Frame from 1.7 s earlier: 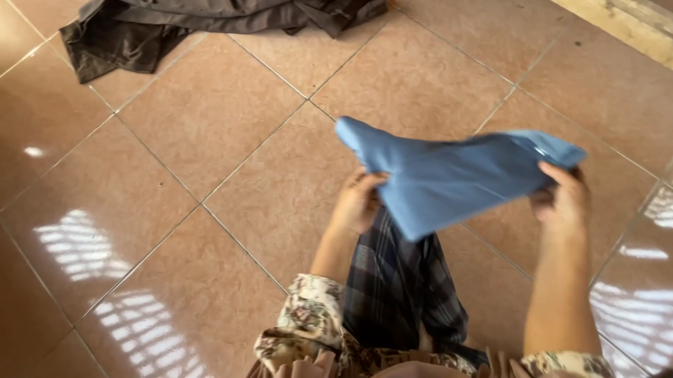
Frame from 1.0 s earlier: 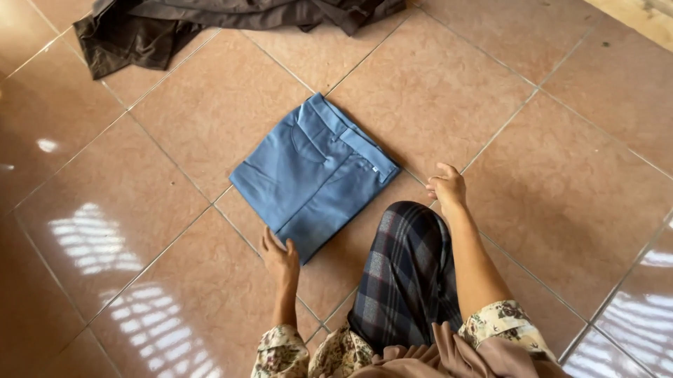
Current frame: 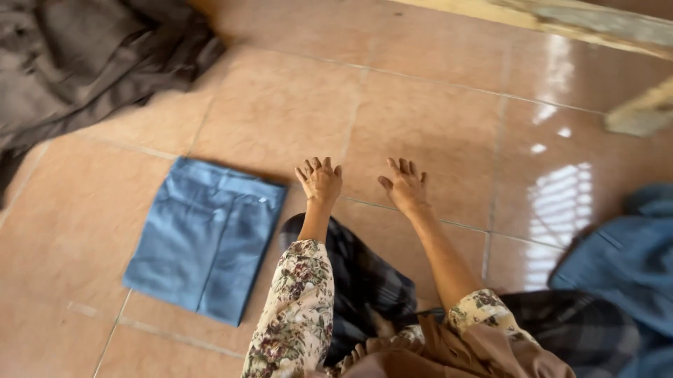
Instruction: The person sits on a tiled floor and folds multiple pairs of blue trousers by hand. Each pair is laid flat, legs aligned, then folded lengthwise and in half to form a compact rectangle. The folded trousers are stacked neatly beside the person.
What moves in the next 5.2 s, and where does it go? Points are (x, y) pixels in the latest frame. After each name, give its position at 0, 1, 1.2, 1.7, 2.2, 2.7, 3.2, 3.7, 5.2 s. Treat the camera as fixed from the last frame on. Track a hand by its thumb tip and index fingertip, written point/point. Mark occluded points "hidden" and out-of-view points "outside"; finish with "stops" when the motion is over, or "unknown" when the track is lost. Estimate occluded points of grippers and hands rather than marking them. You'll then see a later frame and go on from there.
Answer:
blue trousers: hidden outside outside outside outside outside outside outside (632, 235)
left hand: (339, 166)/(328, 160) outside outside outside outside (629, 334)/(621, 328) (604, 275)/(591, 265) (579, 230)/(558, 218) (559, 165)/(533, 155)
right hand: (380, 177)/(390, 158) outside outside outside outside (672, 247)/outside outside outside outside

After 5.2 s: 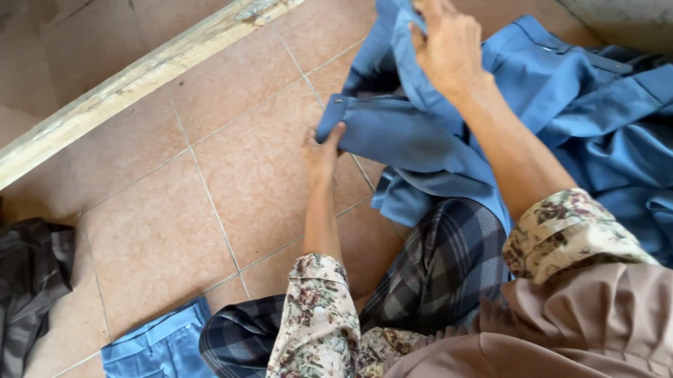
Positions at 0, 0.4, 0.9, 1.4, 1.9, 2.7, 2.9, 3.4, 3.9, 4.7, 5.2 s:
blue trousers: (421, 136) (406, 155) (350, 158) (285, 196) (254, 231) (245, 229) (239, 226) (230, 239) (245, 237) stops
left hand: (343, 122)/(328, 125) (278, 135)/(280, 144) (251, 158)/(239, 165) (157, 238)/(147, 248) (124, 310)/(92, 330) (180, 243)/(207, 240) (116, 256)/(148, 242) (125, 315)/(145, 305) (216, 274)/(213, 285) (273, 262)/(255, 245) (275, 262)/(257, 245)
right hand: (414, 28)/(418, 9) (302, 160)/(296, 152) (350, 198)/(365, 190) (288, 232)/(293, 229) (296, 230)/(296, 231) (346, 207)/(345, 207) (350, 171)/(343, 173) (347, 217)/(335, 219) (362, 196)/(366, 185) (359, 204)/(366, 198) (356, 210)/(366, 202)

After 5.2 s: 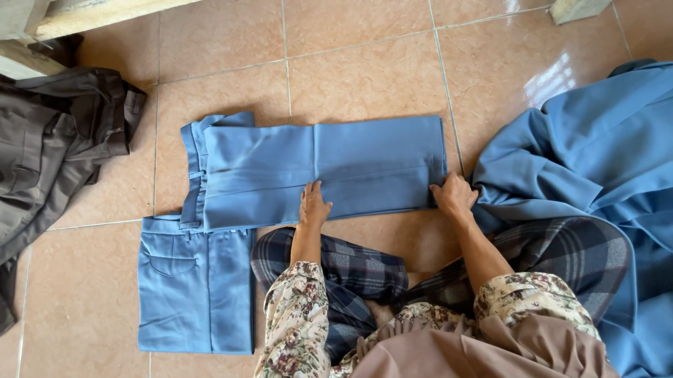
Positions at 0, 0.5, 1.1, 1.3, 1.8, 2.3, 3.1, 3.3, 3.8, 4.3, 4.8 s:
blue trousers: (318, 171) (320, 166) (320, 166) (320, 166) (325, 166) (322, 176) (349, 174) (328, 169) stops
left hand: (330, 205)/(318, 183) (331, 205)/(322, 184) (316, 175)/(300, 165) (360, 174)/(353, 153) (335, 174)/(316, 164) (336, 178)/(332, 175) (419, 165)/(427, 171) (343, 180)/(337, 166) (343, 171)/(330, 157) (341, 167)/(323, 157) (348, 174)/(339, 156)
right hand: (432, 188)/(445, 184) (441, 186)/(458, 165) (422, 171)/(431, 150) (406, 173)/(411, 151) (438, 167)/(467, 145) (441, 152)/(442, 147) (476, 134)/(473, 112) (401, 161)/(398, 125) (403, 158)/(404, 141) (431, 160)/(445, 142) (447, 158)/(456, 141)

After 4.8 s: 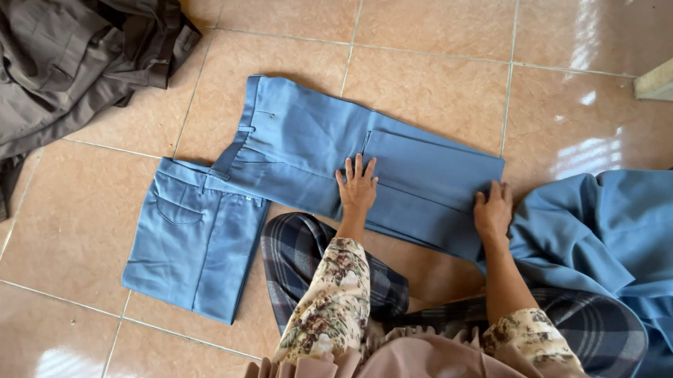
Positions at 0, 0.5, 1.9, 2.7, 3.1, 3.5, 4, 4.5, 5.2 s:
blue trousers: (363, 166) (368, 168) (408, 185) (405, 184) (405, 184) (405, 184) (405, 184) (408, 190) (406, 167)
left hand: (375, 178)/(373, 157) (387, 188)/(375, 173) (329, 188)/(320, 177) (360, 178)/(350, 164) (356, 180)/(347, 164) (356, 177)/(347, 161) (351, 184)/(336, 169) (361, 193)/(342, 183) (428, 140)/(422, 135)
right hand: (479, 193)/(494, 179) (490, 190)/(499, 173) (438, 214)/(450, 194) (460, 195)/(478, 182) (399, 173)/(405, 153) (431, 163)/(444, 145) (429, 212)/(445, 191) (401, 259)/(423, 212) (406, 231)/(413, 217)

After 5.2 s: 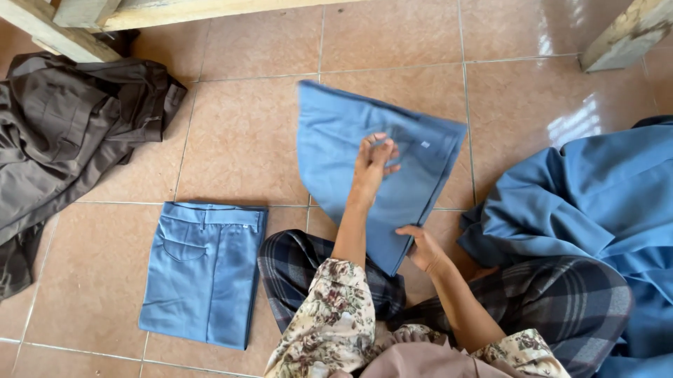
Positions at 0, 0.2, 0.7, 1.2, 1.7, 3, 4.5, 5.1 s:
blue trousers: (376, 168) (387, 175) (389, 170) (386, 202) (324, 205) (197, 278) stops
blue trousers: (584, 194) (584, 194) (584, 194) (584, 194) (584, 194) (584, 194) (584, 194) outside
left hand: (389, 140)/(385, 137) (395, 209)/(395, 225) (369, 197)/(352, 198) (382, 233)/(361, 215) (274, 242)/(270, 225) (214, 293)/(176, 300) (558, 242)/(543, 210) (541, 185)/(525, 181)
right hand: (392, 228)/(400, 215) (409, 225)/(415, 218) (422, 214)/(421, 208) (441, 190)/(443, 193) (396, 143)/(399, 133) (231, 252)/(218, 230) (667, 204)/outside (578, 185)/(580, 172)

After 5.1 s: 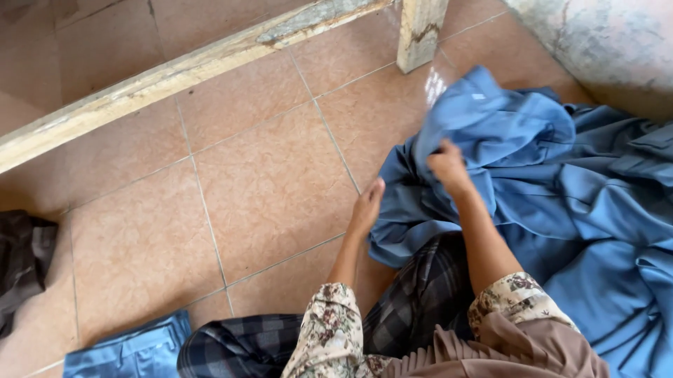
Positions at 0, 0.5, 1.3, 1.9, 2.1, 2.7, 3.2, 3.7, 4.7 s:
blue trousers: (500, 142) (370, 190) (360, 198) (334, 202) (321, 212) (295, 222) (300, 227) (295, 223) (245, 246)
left hand: (384, 179)/(381, 178) (309, 223)/(310, 229) (281, 244)/(303, 242) (240, 225)/(246, 231) (216, 237)/(224, 239) (157, 263)/(172, 271) (159, 297)/(153, 324) (264, 244)/(276, 252) (160, 296)/(173, 302)
right hand: (430, 160)/(428, 149) (339, 225)/(330, 216) (333, 246)/(321, 242) (321, 228)/(321, 230) (319, 239)/(320, 235) (321, 249)/(321, 245) (317, 257)/(320, 258) (309, 253)/(314, 254) (324, 228)/(325, 233)

